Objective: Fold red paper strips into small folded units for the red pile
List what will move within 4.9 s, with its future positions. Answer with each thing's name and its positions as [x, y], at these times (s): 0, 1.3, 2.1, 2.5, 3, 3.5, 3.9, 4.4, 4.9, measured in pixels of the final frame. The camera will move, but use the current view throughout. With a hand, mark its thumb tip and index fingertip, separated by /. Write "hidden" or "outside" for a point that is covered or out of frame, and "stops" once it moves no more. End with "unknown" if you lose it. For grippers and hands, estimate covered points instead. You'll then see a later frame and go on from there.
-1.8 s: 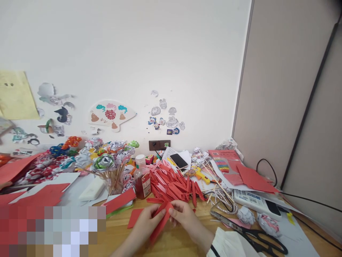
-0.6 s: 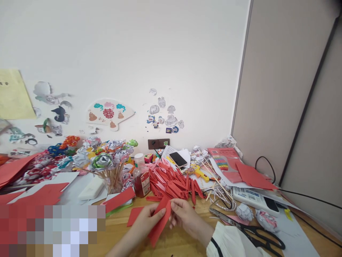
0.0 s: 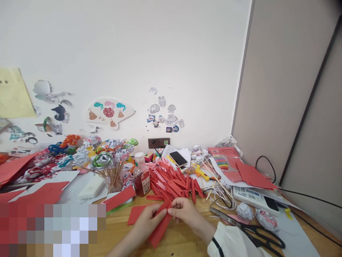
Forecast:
red paper strip: [161, 223] [161, 225] [160, 226] [164, 229] [165, 229] [168, 232] [165, 232] [163, 233] [168, 233]
left hand: [169, 209]/[169, 218] [167, 212]/[167, 219] [166, 210]/[165, 219] [170, 212]/[169, 217] [164, 200]/[164, 214] [166, 204]/[167, 214] [169, 212]/[167, 215] [165, 207]/[164, 211] [167, 207]/[163, 215]
right hand: [168, 210]/[171, 212] [170, 206]/[170, 211] [167, 209]/[171, 218] [168, 206]/[172, 216] [170, 211]/[171, 217] [171, 213]/[171, 220] [169, 213]/[169, 218] [169, 212]/[168, 217] [168, 213]/[163, 212]

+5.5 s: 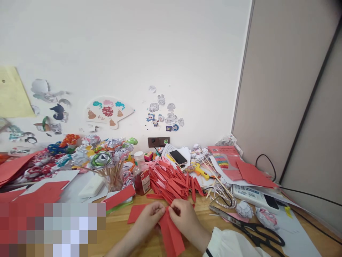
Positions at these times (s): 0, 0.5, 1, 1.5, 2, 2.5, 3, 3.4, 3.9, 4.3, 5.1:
red paper strip: [170, 232] [170, 229] [169, 230] [169, 232] [172, 227] [170, 203] [170, 198] [169, 194] stops
left hand: [169, 207]/[164, 215] [166, 204]/[162, 212] [166, 205]/[162, 213] [166, 209]/[165, 216] [164, 209]/[162, 215] [165, 204]/[162, 214] [164, 202]/[161, 206] [166, 203]/[161, 205] [169, 206]/[163, 208] [165, 209]/[165, 208] [167, 206]/[163, 210]
right hand: [172, 208]/[171, 214] [169, 211]/[165, 210] [166, 210]/[167, 212] [167, 212]/[169, 214] [170, 210]/[169, 212] [168, 214]/[165, 212] [167, 212]/[168, 216] [171, 205]/[170, 208] stops

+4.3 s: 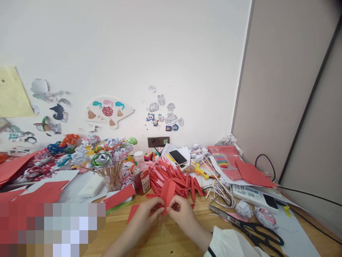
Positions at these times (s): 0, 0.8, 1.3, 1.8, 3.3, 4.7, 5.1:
left hand: [164, 209]/[165, 208] [166, 205]/[162, 210] [167, 206]/[163, 210] [167, 204]/[163, 197] [168, 203]/[163, 209] [166, 203]/[161, 205] [165, 201]/[156, 204]
right hand: [169, 209]/[169, 211] [170, 209]/[170, 211] [169, 209]/[168, 209] [166, 207]/[167, 195] [168, 205]/[167, 202] [167, 206]/[167, 204] [163, 208]/[166, 201]

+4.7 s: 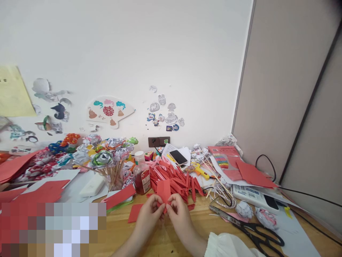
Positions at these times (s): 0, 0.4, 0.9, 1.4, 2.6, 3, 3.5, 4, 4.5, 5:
red paper strip: [164, 193] [162, 193] [161, 193] [164, 194] [160, 201] [168, 220] [161, 203] [164, 199] stops
left hand: [167, 203]/[162, 205] [165, 201]/[157, 204] [164, 202]/[155, 205] [166, 204]/[157, 206] [154, 192]/[150, 187] [169, 213]/[168, 219] [163, 198]/[161, 203] [166, 204]/[162, 204] [166, 203]/[161, 207] [171, 209]/[168, 209]
right hand: [168, 206]/[168, 204] [164, 208]/[167, 201] [165, 208]/[168, 201] [168, 205]/[170, 199] [172, 210]/[167, 197] [179, 200]/[174, 194] [170, 212]/[163, 213] [170, 211]/[166, 213] [168, 213]/[166, 215] [170, 208]/[168, 209]

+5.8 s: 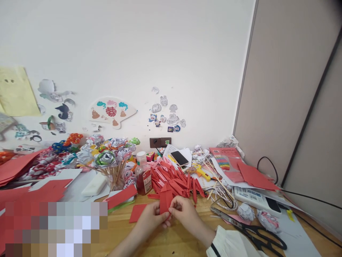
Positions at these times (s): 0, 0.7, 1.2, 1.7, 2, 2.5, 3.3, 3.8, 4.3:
left hand: [174, 212]/[170, 212] [174, 213]/[170, 214] [173, 211]/[166, 194] [164, 213]/[167, 212] [166, 218]/[167, 219] [170, 207]/[164, 211] [169, 207]/[161, 202] [168, 205]/[162, 198] [159, 194]/[159, 188]
right hand: [171, 209]/[170, 209] [172, 209]/[171, 207] [169, 206]/[172, 211] [170, 205]/[172, 210] [169, 206]/[172, 211] [168, 207]/[170, 212] [167, 211]/[168, 215] [167, 208]/[171, 215] [171, 211]/[175, 217]

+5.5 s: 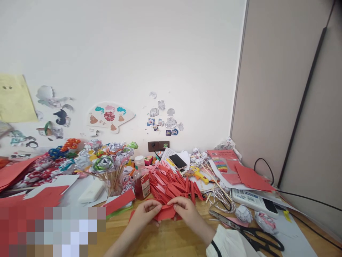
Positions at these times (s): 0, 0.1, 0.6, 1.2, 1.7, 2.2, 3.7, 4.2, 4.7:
red paper strip: [165, 213] [165, 212] [167, 215] [166, 217] [166, 218] [166, 220] [165, 218] [166, 220] [167, 216]
left hand: [163, 206]/[162, 209] [165, 207]/[163, 209] [167, 210]/[163, 213] [166, 209]/[162, 213] [166, 210]/[162, 214] [166, 211]/[162, 216] [165, 209]/[159, 219] [165, 211]/[164, 220] [163, 211]/[167, 209]
right hand: [172, 205]/[168, 205] [172, 205]/[168, 204] [170, 208]/[169, 210] [170, 211]/[172, 220] [170, 211]/[168, 218] [171, 212]/[168, 221] [172, 206]/[173, 215] [170, 211]/[170, 218] [172, 207]/[168, 210]

